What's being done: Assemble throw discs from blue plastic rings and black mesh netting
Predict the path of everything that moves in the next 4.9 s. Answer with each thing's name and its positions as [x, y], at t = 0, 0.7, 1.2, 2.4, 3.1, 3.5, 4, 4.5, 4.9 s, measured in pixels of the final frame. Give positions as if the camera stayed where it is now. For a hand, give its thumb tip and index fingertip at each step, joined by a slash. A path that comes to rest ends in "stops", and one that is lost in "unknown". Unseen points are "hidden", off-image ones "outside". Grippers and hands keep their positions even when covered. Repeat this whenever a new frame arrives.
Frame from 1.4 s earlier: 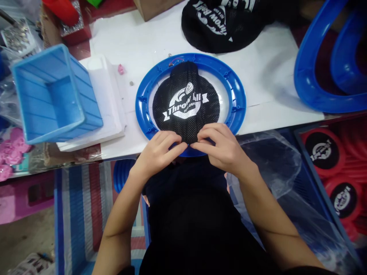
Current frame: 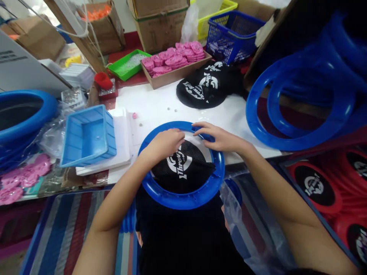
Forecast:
blue plastic ring: [181, 165] [184, 161] [185, 160] [186, 162] [186, 162] [186, 162] [181, 141] [180, 141] [181, 145]
black mesh netting with white logo: [181, 163] [183, 154] [182, 151] [184, 153] [183, 152] [183, 153] [179, 138] [177, 135] [179, 140]
left hand: [184, 144]/[183, 146] [175, 128]/[175, 129] [174, 123]/[177, 124] [169, 127]/[177, 126] [171, 125]/[179, 124] [171, 125]/[178, 126] [165, 113]/[168, 110] [184, 157]/[184, 157] [183, 154]/[186, 156]
right hand: [205, 143]/[193, 139] [180, 126]/[180, 130] [180, 126]/[179, 128] [182, 122]/[184, 125] [183, 121]/[185, 124] [182, 122]/[184, 125] [190, 116]/[187, 118] [189, 156]/[186, 154] [194, 157]/[190, 154]

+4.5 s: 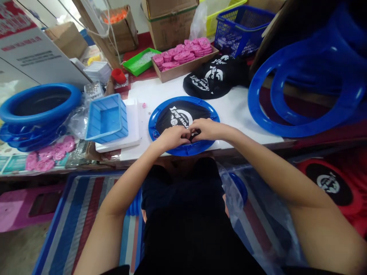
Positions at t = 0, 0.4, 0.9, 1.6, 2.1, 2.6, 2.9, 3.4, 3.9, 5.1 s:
blue plastic ring: [184, 126] [184, 128] [184, 129] [186, 127] [186, 127] [186, 127] [186, 127] [187, 127] [190, 142] [191, 141]
black mesh netting with white logo: [182, 121] [182, 123] [183, 123] [185, 125] [185, 124] [185, 124] [185, 125] [186, 125] [190, 139] [189, 138]
left hand: [187, 141]/[188, 141] [186, 135]/[188, 138] [195, 139]/[196, 138] [197, 148]/[199, 150] [197, 148]/[199, 150] [198, 148]/[200, 150] [199, 148]/[200, 149] [198, 150]/[199, 151] [174, 155]/[173, 153] [172, 113]/[175, 114]
right hand: [192, 140]/[190, 139] [196, 138]/[192, 136] [200, 135]/[196, 136] [204, 146]/[204, 149] [204, 147]/[205, 149] [204, 146]/[205, 149] [204, 147]/[206, 149] [204, 148]/[206, 151] [202, 183]/[195, 183] [183, 109]/[182, 112]

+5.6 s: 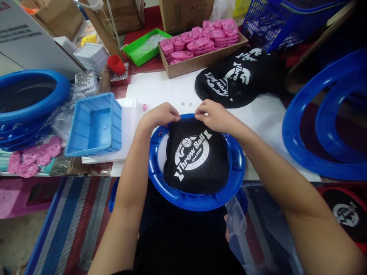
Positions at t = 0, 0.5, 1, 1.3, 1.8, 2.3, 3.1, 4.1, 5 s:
left hand: [177, 121]/[180, 123] [177, 121]/[182, 122] [176, 122]/[183, 125] [180, 121]/[183, 125] [187, 121]/[188, 124] [185, 119]/[186, 122] [185, 121]/[188, 125] [186, 119]/[186, 121] [192, 119]/[192, 122]
right hand: [196, 116]/[194, 120] [196, 117]/[195, 122] [196, 118]/[195, 122] [195, 119]/[195, 122] [191, 117]/[190, 122] [190, 118]/[188, 121] [196, 123]/[198, 126] [201, 121]/[204, 123] [198, 119]/[199, 122]

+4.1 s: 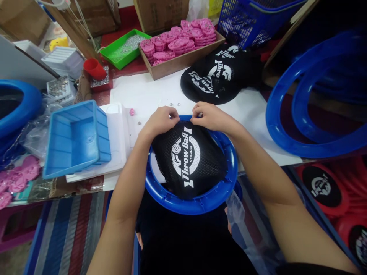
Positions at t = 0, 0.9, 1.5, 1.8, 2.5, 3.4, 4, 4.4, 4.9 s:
left hand: [177, 119]/[177, 122] [182, 119]/[183, 122] [175, 122]/[176, 124] [159, 131]/[160, 134] [169, 123]/[172, 123] [171, 119]/[173, 119] [173, 118]/[177, 118] [175, 115]/[178, 115] [175, 116]/[177, 114]
right hand: [192, 120]/[195, 122] [189, 119]/[190, 121] [191, 119]/[192, 120] [191, 127]/[188, 122] [183, 129]/[180, 131] [186, 116]/[183, 118] [189, 115]/[183, 118] [188, 113]/[182, 117] [186, 112]/[183, 116]

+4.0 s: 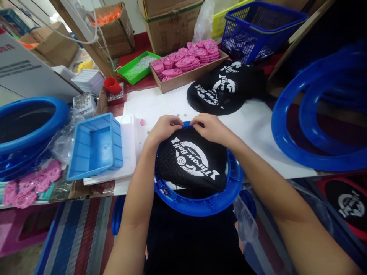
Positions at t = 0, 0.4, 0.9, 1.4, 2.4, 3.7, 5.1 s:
left hand: [180, 128]/[184, 128] [182, 125]/[185, 125] [182, 126]/[184, 125] [180, 128]/[188, 130] [185, 128]/[186, 131] [181, 132]/[183, 135] [189, 129]/[192, 129]
right hand: [195, 125]/[189, 128] [194, 124]/[189, 127] [192, 122]/[190, 126] [195, 124]/[192, 130] [199, 126]/[191, 129] [197, 129]/[199, 133] [194, 128]/[193, 131]

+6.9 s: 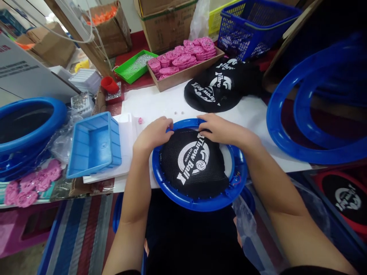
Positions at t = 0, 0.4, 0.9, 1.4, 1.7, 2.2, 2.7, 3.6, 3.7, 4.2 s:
blue plastic ring: [200, 164] [201, 164] [200, 165] [195, 167] [194, 170] [198, 169] stops
black mesh netting with white logo: [193, 160] [193, 160] [193, 162] [188, 163] [187, 166] stops
left hand: [173, 132]/[174, 133] [178, 139]/[185, 132] [178, 134]/[180, 135] [176, 127]/[176, 124] [174, 129]/[176, 129] [179, 142]/[179, 139] [180, 132]/[181, 133] [182, 130]/[185, 132] stops
right hand: [200, 133]/[198, 136] [198, 132]/[201, 133] [199, 135]/[195, 134] [200, 123]/[201, 126] [198, 132]/[199, 132] [199, 140]/[197, 141] [199, 134]/[202, 134] [198, 137]/[195, 139] [198, 138]/[196, 140] [201, 130]/[201, 132]

